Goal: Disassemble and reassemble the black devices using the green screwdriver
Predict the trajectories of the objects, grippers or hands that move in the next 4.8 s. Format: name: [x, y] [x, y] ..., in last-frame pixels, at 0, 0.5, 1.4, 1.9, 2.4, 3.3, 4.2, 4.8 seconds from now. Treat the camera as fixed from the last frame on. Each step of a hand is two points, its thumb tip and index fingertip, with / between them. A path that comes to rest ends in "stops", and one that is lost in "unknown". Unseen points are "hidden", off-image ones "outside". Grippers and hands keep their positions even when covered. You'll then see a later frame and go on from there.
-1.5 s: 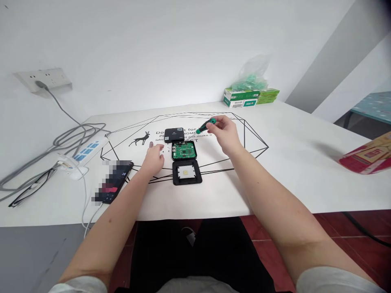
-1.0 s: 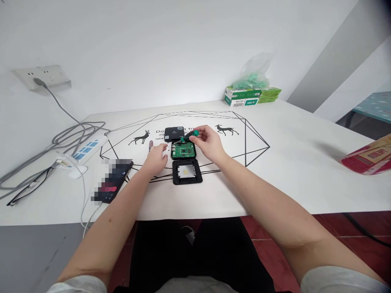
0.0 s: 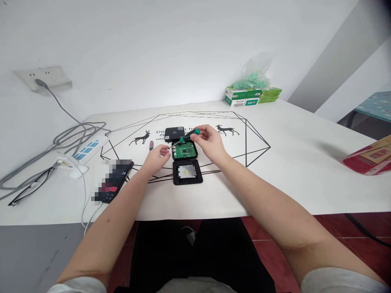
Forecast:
green and black screwdriver: [186, 138] [189, 136] [189, 137] [189, 138] [182, 144] [178, 146] [182, 147] [184, 147]
left hand: [169, 154]/[169, 149] [169, 153]/[171, 151] [171, 155]/[174, 152] [172, 158]/[176, 156] [177, 165]/[181, 166] [177, 166]/[180, 167] [165, 153]/[168, 152] [159, 155]/[162, 151]
right hand: [189, 136]/[195, 131] [193, 130]/[198, 129] [192, 131]/[198, 130] [192, 136]/[192, 126] [185, 142]/[177, 128] [177, 144]/[173, 131] [178, 144]/[180, 133] [180, 143]/[184, 134]

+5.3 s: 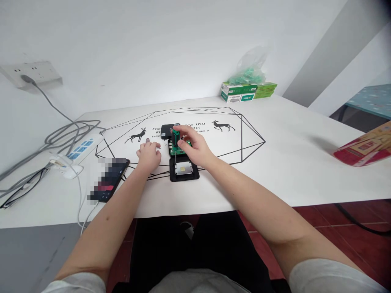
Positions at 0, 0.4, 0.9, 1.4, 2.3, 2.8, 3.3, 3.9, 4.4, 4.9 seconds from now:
green and black screwdriver: [175, 142] [176, 142] [178, 142] [178, 143] [176, 143] [179, 144] [177, 145] [179, 144] [185, 133] [184, 135]
left hand: [157, 153]/[160, 148] [156, 152]/[160, 148] [156, 151]/[160, 148] [162, 154]/[163, 148] [161, 154]/[162, 149] [162, 153]/[163, 150] [159, 151]/[164, 149] [164, 150]/[167, 151] [169, 153]/[172, 155] [171, 155]/[172, 158]
right hand: [179, 141]/[171, 130] [178, 140]/[170, 129] [177, 138]/[178, 130] [176, 141]/[177, 132] [179, 137]/[175, 130] [177, 142]/[178, 133] [177, 142]/[174, 133] [173, 142]/[176, 130] [182, 135]/[189, 118] [180, 137]/[186, 120]

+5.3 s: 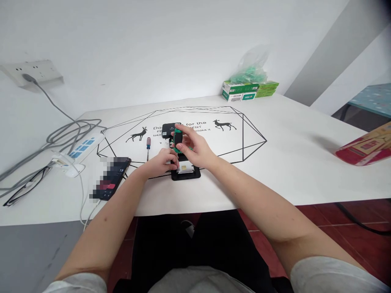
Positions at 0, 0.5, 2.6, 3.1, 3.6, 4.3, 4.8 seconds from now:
left hand: [176, 167]/[177, 170] [178, 172]/[179, 174] [171, 157]/[172, 151] stops
right hand: [178, 145]/[173, 126] [175, 153]/[166, 136] [176, 148]/[179, 138] [179, 145]/[171, 137] [185, 141]/[172, 137] [177, 146]/[178, 138] [184, 142]/[170, 136]

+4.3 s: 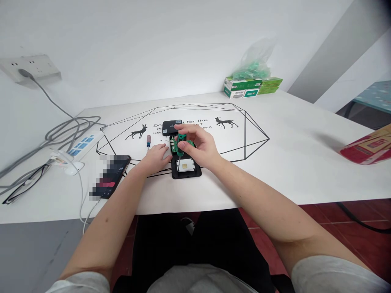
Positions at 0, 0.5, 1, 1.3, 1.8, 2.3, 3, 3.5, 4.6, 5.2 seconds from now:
green and black screwdriver: [180, 148] [179, 148] [178, 148] [181, 148] [177, 149] [177, 149] [187, 131] [179, 139] [184, 126] [183, 129]
right hand: [178, 144]/[179, 136] [185, 139]/[170, 133] [182, 139]/[174, 135] [177, 144]/[184, 138] [182, 141]/[172, 137] [178, 144]/[171, 139] [184, 130]/[187, 120] [184, 139]/[180, 133] [193, 125]/[194, 120] [191, 126]/[191, 122]

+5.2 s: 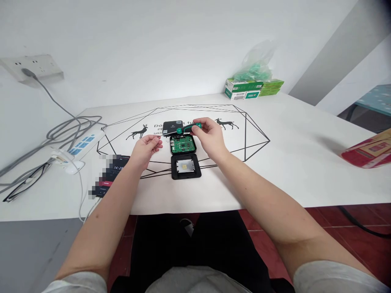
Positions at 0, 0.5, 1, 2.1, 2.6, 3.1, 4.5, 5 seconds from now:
green and black screwdriver: [184, 129] [184, 131] [185, 132] [191, 130] [191, 140] stops
left hand: [161, 138]/[159, 139] [161, 139]/[161, 140] [166, 142]/[164, 142] [177, 157]/[177, 151] [170, 153]/[170, 146] stops
right hand: [191, 127]/[192, 123] [192, 128]/[191, 124] [194, 127]/[192, 122] [189, 130]/[194, 114] [187, 142]/[184, 126] [188, 142]/[183, 128] [191, 137]/[185, 132] [187, 137]/[186, 129]

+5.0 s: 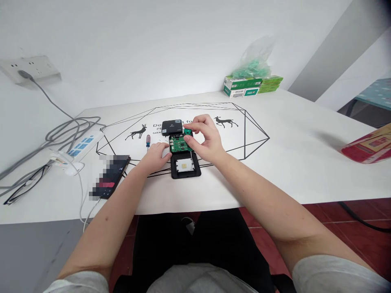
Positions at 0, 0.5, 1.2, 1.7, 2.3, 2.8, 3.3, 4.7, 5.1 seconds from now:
green and black screwdriver: [189, 142] [191, 142] [191, 142] [191, 142] [193, 141] [193, 142] [193, 143] [211, 153] [211, 153]
black device cover with metal plate: [185, 165] [185, 165] [185, 165] [185, 165] [185, 165] [185, 165] [185, 165] [183, 136] [182, 142]
left hand: [170, 153]/[170, 148] [170, 153]/[170, 148] [170, 153]/[170, 148] [170, 153]/[170, 148] [170, 154]/[170, 148] [170, 154]/[171, 148] [175, 157]/[177, 151] [169, 144]/[173, 133] [174, 155]/[175, 137]
right hand: [186, 136]/[184, 129] [187, 137]/[187, 131] [188, 133]/[188, 129] [191, 133]/[184, 132] [183, 137]/[192, 129] [197, 132]/[190, 132] [190, 134]/[189, 131] [186, 150]/[180, 129] [188, 153]/[178, 136]

